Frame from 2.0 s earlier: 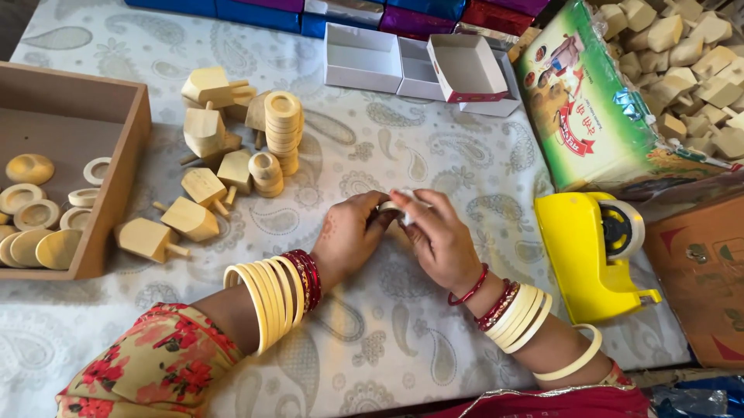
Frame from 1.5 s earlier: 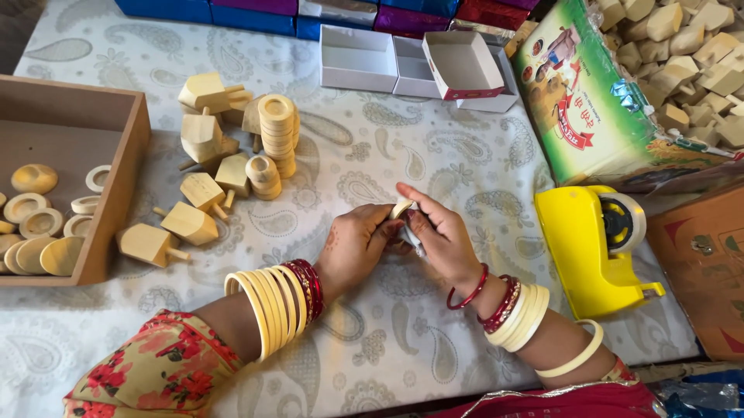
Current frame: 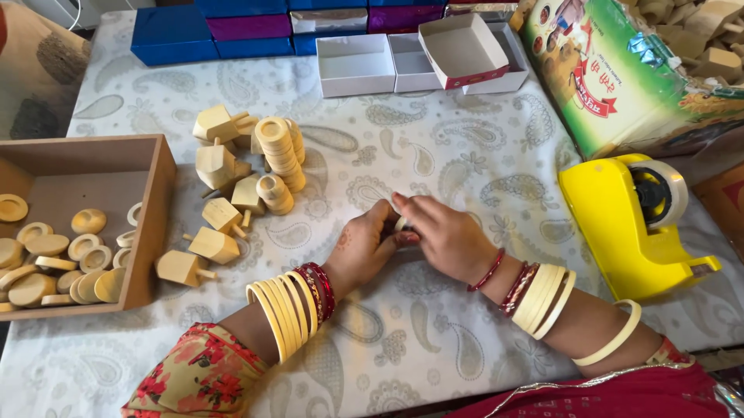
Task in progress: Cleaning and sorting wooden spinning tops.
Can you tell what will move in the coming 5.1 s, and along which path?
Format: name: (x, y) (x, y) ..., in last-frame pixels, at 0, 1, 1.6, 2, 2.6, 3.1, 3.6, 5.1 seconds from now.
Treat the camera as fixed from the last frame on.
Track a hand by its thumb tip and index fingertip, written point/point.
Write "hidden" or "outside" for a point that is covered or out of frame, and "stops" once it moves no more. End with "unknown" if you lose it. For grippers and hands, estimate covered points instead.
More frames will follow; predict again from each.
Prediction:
small white cleaning cloth: hidden (399, 214) (417, 201) (417, 202) (411, 201) stops
round wooden disc: (401, 222) (393, 204) (352, 169) (210, 92) (223, 91) (268, 117) (266, 119) (255, 117)
left hand: (405, 235)/(393, 223) (397, 221)/(390, 210) (356, 182)/(344, 153) (249, 106)/(195, 73) (246, 103)/(222, 79) (280, 127)/(256, 103) (277, 132)/(258, 105) (283, 150)/(243, 91)
right hand: (420, 227)/(394, 196) (411, 226)/(394, 196) (419, 205)/(404, 187) (416, 206)/(402, 189) stops

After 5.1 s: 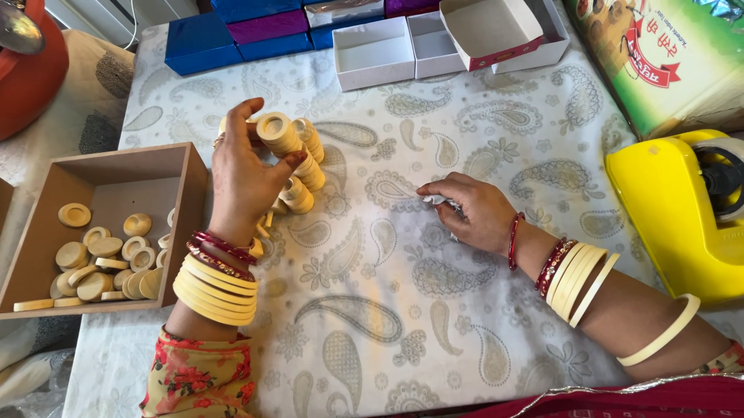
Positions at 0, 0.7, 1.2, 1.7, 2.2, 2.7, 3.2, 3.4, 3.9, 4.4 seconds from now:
round wooden disc: (273, 127) (282, 217) (290, 215) (293, 217) (288, 209) (288, 209) (288, 209) (288, 209) (288, 209) hidden
short stack of wooden discs: (281, 136) (290, 223) (296, 220) (300, 222) (295, 213) stops
round wooden disc: hidden hidden hidden hidden (306, 144) (306, 144) (306, 144) (297, 141) (226, 142) (279, 201)
left hand: (303, 155)/(260, 103) (319, 239)/(279, 198) (325, 236)/(276, 197) (305, 239)/(271, 206) (296, 236)/(268, 202) (309, 158)/(272, 124) (312, 158)/(276, 115) (308, 154)/(269, 110) (248, 152)/(191, 107) (294, 214)/(276, 185)

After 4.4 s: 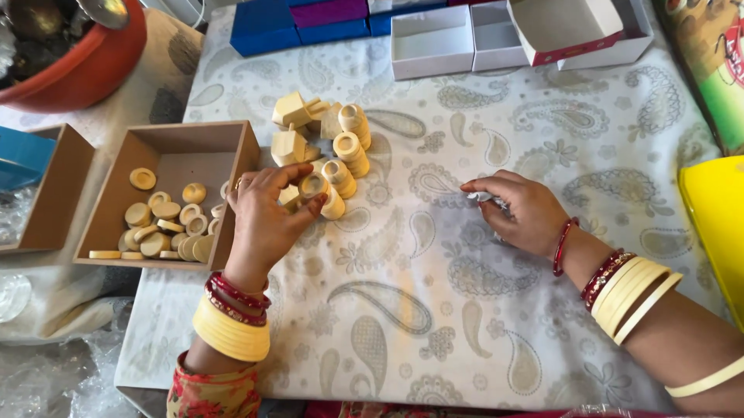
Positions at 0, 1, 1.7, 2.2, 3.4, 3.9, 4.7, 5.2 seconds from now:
small white cleaning cloth: (482, 197) (483, 196) (480, 194) (480, 195) (481, 195) (487, 182) (486, 186) (490, 188)
round wooden disc: (313, 187) (315, 187) (332, 131) (328, 154) (253, 140) (319, 112) (313, 148) (323, 231)
left hand: (326, 201)/(311, 171) (325, 200)/(309, 174) (345, 142)/(325, 119) (338, 162)/(320, 142) (281, 132)/(256, 112) (329, 115)/(320, 97) (327, 153)/(308, 129) (338, 236)/(301, 201)
right hand: (484, 205)/(466, 190) (486, 206)/(466, 189) (484, 202)/(464, 186) (487, 204)/(465, 189) (483, 204)/(464, 188) (483, 193)/(476, 174) stops

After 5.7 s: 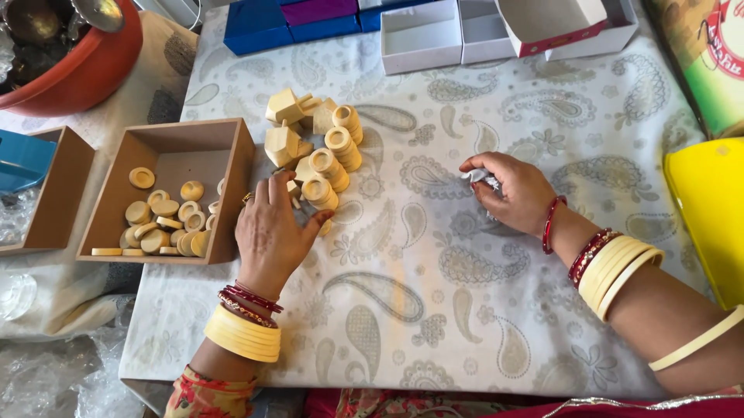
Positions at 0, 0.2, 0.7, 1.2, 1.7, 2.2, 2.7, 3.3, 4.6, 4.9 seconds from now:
faceted wooden spinning top: (247, 232) (247, 232) (247, 232) (247, 232) (247, 232) (247, 232) (247, 232) (265, 238) (278, 189) (278, 192)
faceted wooden spinning top: (268, 207) (268, 207) (268, 207) (268, 207) (268, 207) (268, 207) (268, 207) (268, 207) (289, 217) (287, 219)
left hand: (333, 217)/(289, 178) (334, 202)/(291, 175) (333, 199)/(297, 181) (333, 199)/(303, 177) (339, 202)/(301, 178) (344, 213)/(277, 154) (342, 208)/(274, 149) (275, 257)/(255, 205) (263, 205)/(271, 165) (263, 208)/(270, 164)

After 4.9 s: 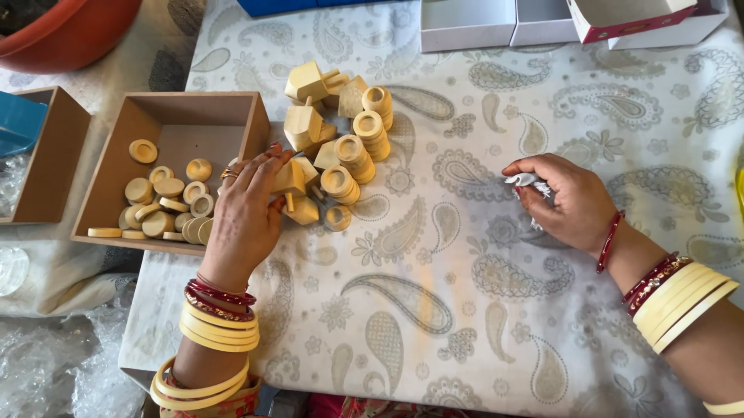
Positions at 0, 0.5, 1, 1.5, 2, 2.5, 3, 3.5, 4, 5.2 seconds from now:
small white cleaning cloth: (527, 182) (534, 160) (502, 170) (544, 175) stops
left hand: (276, 199)/(287, 152) (414, 315)/(439, 321) (428, 317)/(447, 297) (500, 185)/(508, 143) (497, 155)/(500, 139) (482, 122)/(482, 107) (487, 151)/(484, 144) (491, 159)/(493, 152) (497, 164)/(496, 158) (511, 150)/(511, 144)
right hand: (522, 191)/(509, 172) (538, 177)/(527, 140) (521, 187)/(502, 173) (545, 158)/(552, 116) outside outside outside outside outside outside

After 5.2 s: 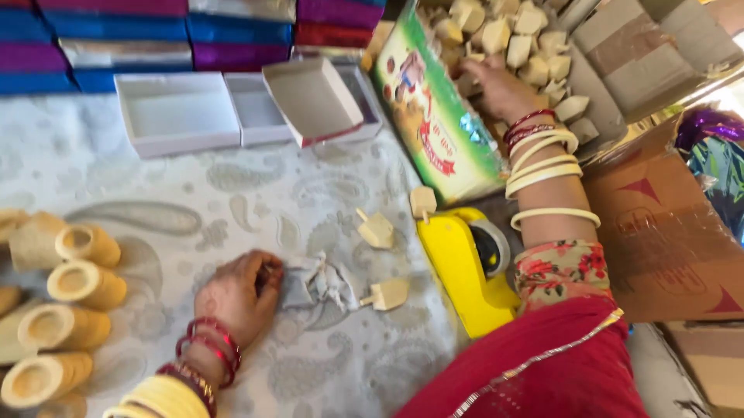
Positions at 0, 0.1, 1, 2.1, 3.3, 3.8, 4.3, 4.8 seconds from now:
small white cleaning cloth: (320, 282) (320, 282) (320, 282) (361, 293) (211, 253) (239, 247) (266, 240) (293, 234)
faceted wooden spinning top: hidden hidden hidden hidden hidden (261, 283) (274, 268) (253, 274)
left hand: (278, 274)/(276, 267) (278, 275)/(276, 266) (263, 282)/(263, 274) (275, 274)/(270, 264) (216, 277)/(216, 264) (241, 282)/(235, 282) (293, 298)/(249, 257) (268, 282)/(238, 261)
right hand: (499, 105)/(459, 76) (491, 100)/(459, 75) (407, 204)/(397, 168) (368, 323)/(352, 285) (234, 295)/(218, 242) (261, 241)/(238, 259) (286, 232)/(269, 239) (315, 239)/(291, 230)

